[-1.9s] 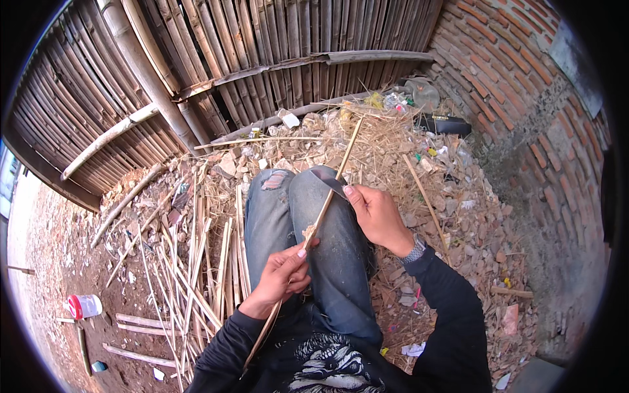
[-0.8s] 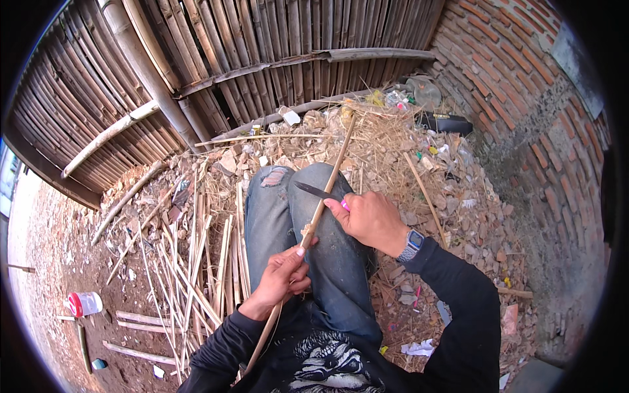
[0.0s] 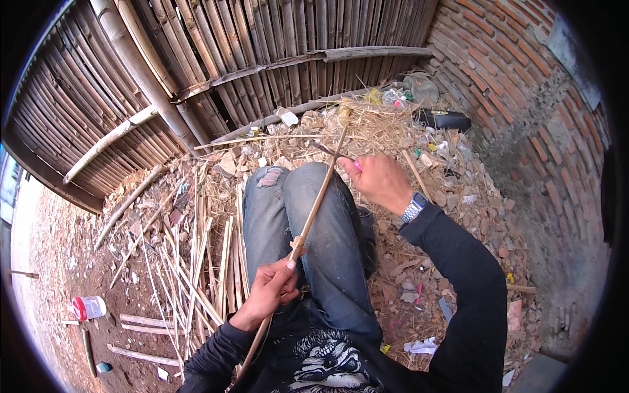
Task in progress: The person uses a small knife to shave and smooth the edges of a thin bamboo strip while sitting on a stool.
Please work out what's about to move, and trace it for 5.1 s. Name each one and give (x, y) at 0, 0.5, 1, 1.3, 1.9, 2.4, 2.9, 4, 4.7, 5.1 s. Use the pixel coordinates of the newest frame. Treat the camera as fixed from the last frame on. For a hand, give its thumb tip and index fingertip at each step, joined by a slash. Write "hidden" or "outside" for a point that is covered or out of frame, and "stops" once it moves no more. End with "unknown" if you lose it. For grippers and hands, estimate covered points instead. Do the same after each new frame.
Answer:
thin bamboo strip: (297, 249) (280, 266) (285, 263) (285, 263) (278, 266) (277, 265) (281, 261) (285, 261) (287, 259) (297, 249)
small knife with pink handle: (349, 160) (349, 160) (341, 175) (350, 164) (345, 177) (341, 170) (350, 152) (342, 160) (337, 168) (362, 145)
left hand: (290, 263)/(305, 253) (270, 282)/(286, 274) (278, 286)/(289, 275) (277, 287)/(288, 273) (266, 281)/(285, 274) (265, 280)/(285, 275) (278, 283)/(276, 266) (283, 281)/(275, 262) (285, 281)/(277, 264) (294, 270)/(287, 252)
right hand: (343, 161)/(367, 178) (343, 160)/(364, 180) (332, 180)/(358, 192) (335, 179)/(360, 188) (336, 179)/(365, 194) (334, 174)/(362, 186) (352, 148)/(359, 159) (345, 151)/(350, 165) (340, 164)/(348, 180) (361, 140)/(366, 159)

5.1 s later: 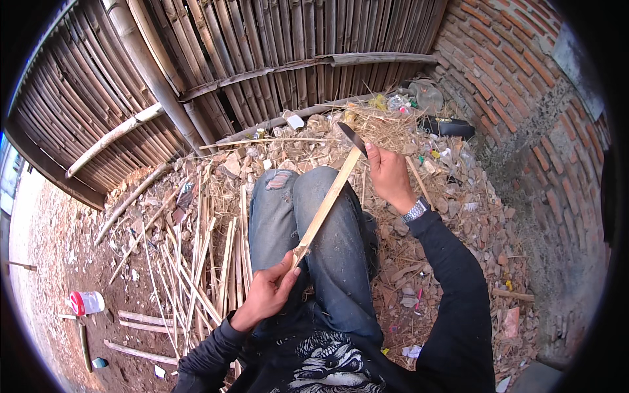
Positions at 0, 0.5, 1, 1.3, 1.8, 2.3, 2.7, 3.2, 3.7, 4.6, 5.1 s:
thin bamboo strip: (300, 252) (315, 234) (319, 228) (321, 222) (316, 216) (322, 232) (316, 237) (321, 240) (311, 256) (310, 248) (291, 252)
small knife with pink handle: (366, 151) (368, 161) (340, 214) (340, 215) (352, 225) (366, 186) (342, 222) (340, 232) (403, 145) (356, 200) (393, 157)
left hand: (297, 273)/(290, 255) (312, 254)/(304, 237) (316, 251)/(309, 235) (317, 252)/(307, 229) (314, 239)/(307, 223) (321, 248)/(314, 233) (317, 256)/(308, 258) (322, 254)/(311, 257) (314, 270)/(302, 276) (307, 273)/(294, 280) (292, 270)/(281, 277)
right hand: (366, 147)/(370, 165) (371, 153)/(374, 172) (341, 205)/(350, 228) (327, 227)/(338, 227) (338, 240)/(343, 237) (347, 197)/(355, 206) (340, 226)/(352, 225) (335, 236)/(359, 241) (401, 146)/(411, 164) (353, 202)/(374, 209) (387, 156)/(401, 177)

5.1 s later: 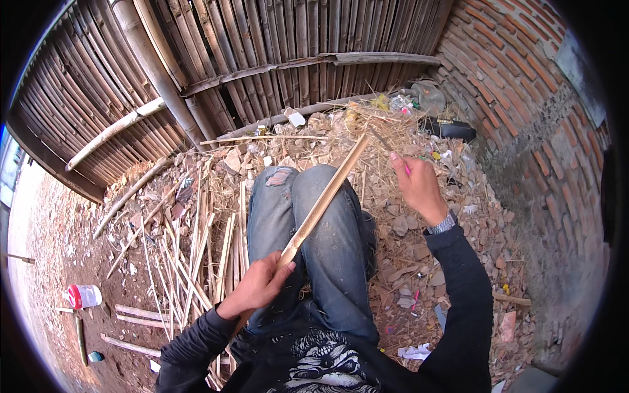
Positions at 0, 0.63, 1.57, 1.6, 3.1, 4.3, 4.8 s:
thin bamboo strip: (292, 249) (304, 258) (300, 259) (301, 257) (309, 238) (313, 231) (314, 229)
small knife with pink handle: (397, 157) (405, 153) (443, 131) (442, 130) (381, 144) (335, 223) (328, 215)
left hand: (292, 266)/(280, 273) (300, 276)/(289, 284) (291, 278)/(284, 271) (291, 277)/(283, 270) (298, 259)/(294, 246) (309, 251)/(308, 254) (307, 250)/(302, 248)
right hand: (391, 156)/(404, 177) (402, 153)/(413, 172) (433, 129)/(438, 150) (436, 126)/(440, 148) (385, 141)/(388, 155) (335, 219)/(347, 233) (320, 224)/(327, 217)

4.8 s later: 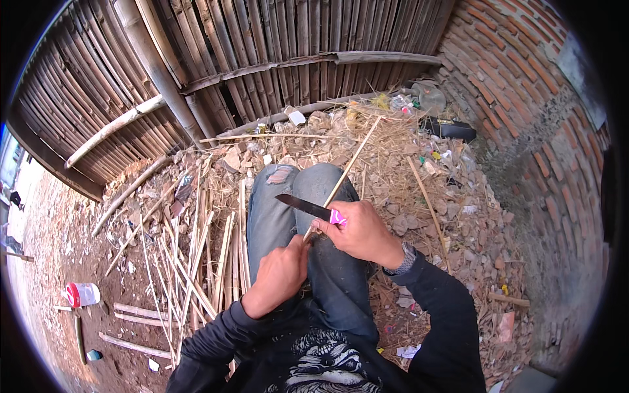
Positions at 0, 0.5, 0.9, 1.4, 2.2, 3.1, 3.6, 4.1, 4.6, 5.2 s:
thin bamboo strip: (313, 228) (307, 224) (308, 241) (310, 243) (303, 260) (292, 271) (299, 259) (298, 258) (295, 252) (292, 263)
small knife with pink handle: (327, 214) (349, 210) (402, 173) (343, 222) (360, 199) (406, 155) (356, 232) (385, 185) (387, 164) (378, 163)
left hand: (305, 250)/(301, 248) (305, 245)/(312, 253) (300, 248)/(314, 263) (305, 253)/(305, 265) (299, 270)/(296, 280) (288, 284)/(287, 300) (293, 271)/(292, 289) (292, 269)/(291, 288) (289, 265)/(288, 287) (287, 274)/(284, 295)
right hand: (319, 223)/(327, 216) (338, 232)/(345, 237) (403, 173)/(402, 181) (334, 226)/(359, 236) (351, 199)/(369, 211) (401, 151)/(411, 178) (350, 237)/(373, 247) (379, 186)/(398, 200) (379, 163)/(396, 181) (372, 163)/(387, 182)

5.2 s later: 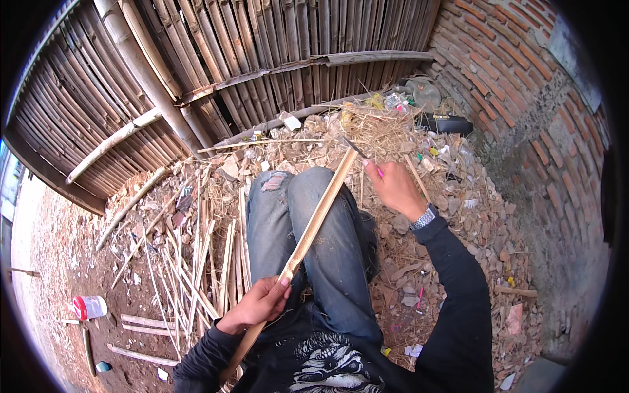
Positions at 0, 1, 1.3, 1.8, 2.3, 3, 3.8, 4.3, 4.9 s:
thin bamboo strip: (291, 267) (303, 254) (299, 264) (298, 264) (297, 266) (293, 273) (292, 275) (298, 263) (312, 239)
small knife with pink handle: (371, 163) (337, 219) (395, 142) (368, 171) (363, 191) (328, 231) (337, 223) (334, 208) (331, 230)
left hand: (286, 278)/(285, 299) (297, 273)/(296, 251) (294, 280)/(293, 259) (293, 282)/(292, 265) (289, 287)/(288, 261) (288, 291)/(292, 284) (287, 291)/(293, 286) (292, 279)/(291, 282) (306, 260)/(308, 269)
right hand: (365, 163)/(382, 181) (327, 223)/(354, 232) (390, 140)/(403, 162) (368, 175)/(382, 195) (352, 193)/(372, 205) (322, 237)/(348, 237) (328, 228)/(354, 229) (338, 208)/(347, 218) (334, 228)/(342, 239)

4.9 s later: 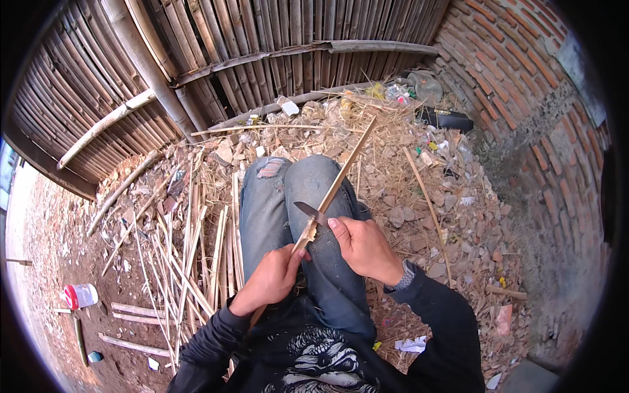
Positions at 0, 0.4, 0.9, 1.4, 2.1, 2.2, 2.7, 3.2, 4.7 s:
small knife with pink handle: (330, 223) (344, 219) (339, 222) (332, 212) (362, 187) (374, 172) (332, 211) (351, 176) (338, 215)
left hand: (303, 253)/(304, 262) (306, 251)/(311, 267) (314, 245)/(313, 267) (310, 251)/(306, 252) (314, 240)/(308, 260) (309, 240)/(306, 263) (313, 236)/(307, 257) (316, 238)/(309, 253) (312, 249)/(304, 250)
right hand: (333, 221)/(341, 233) (346, 213)/(355, 234) (342, 220)/(350, 237) (320, 222)/(340, 225) (340, 207)/(344, 216) (357, 176)/(364, 187) (335, 208)/(343, 223) (353, 174)/(358, 187) (327, 229)/(344, 228)

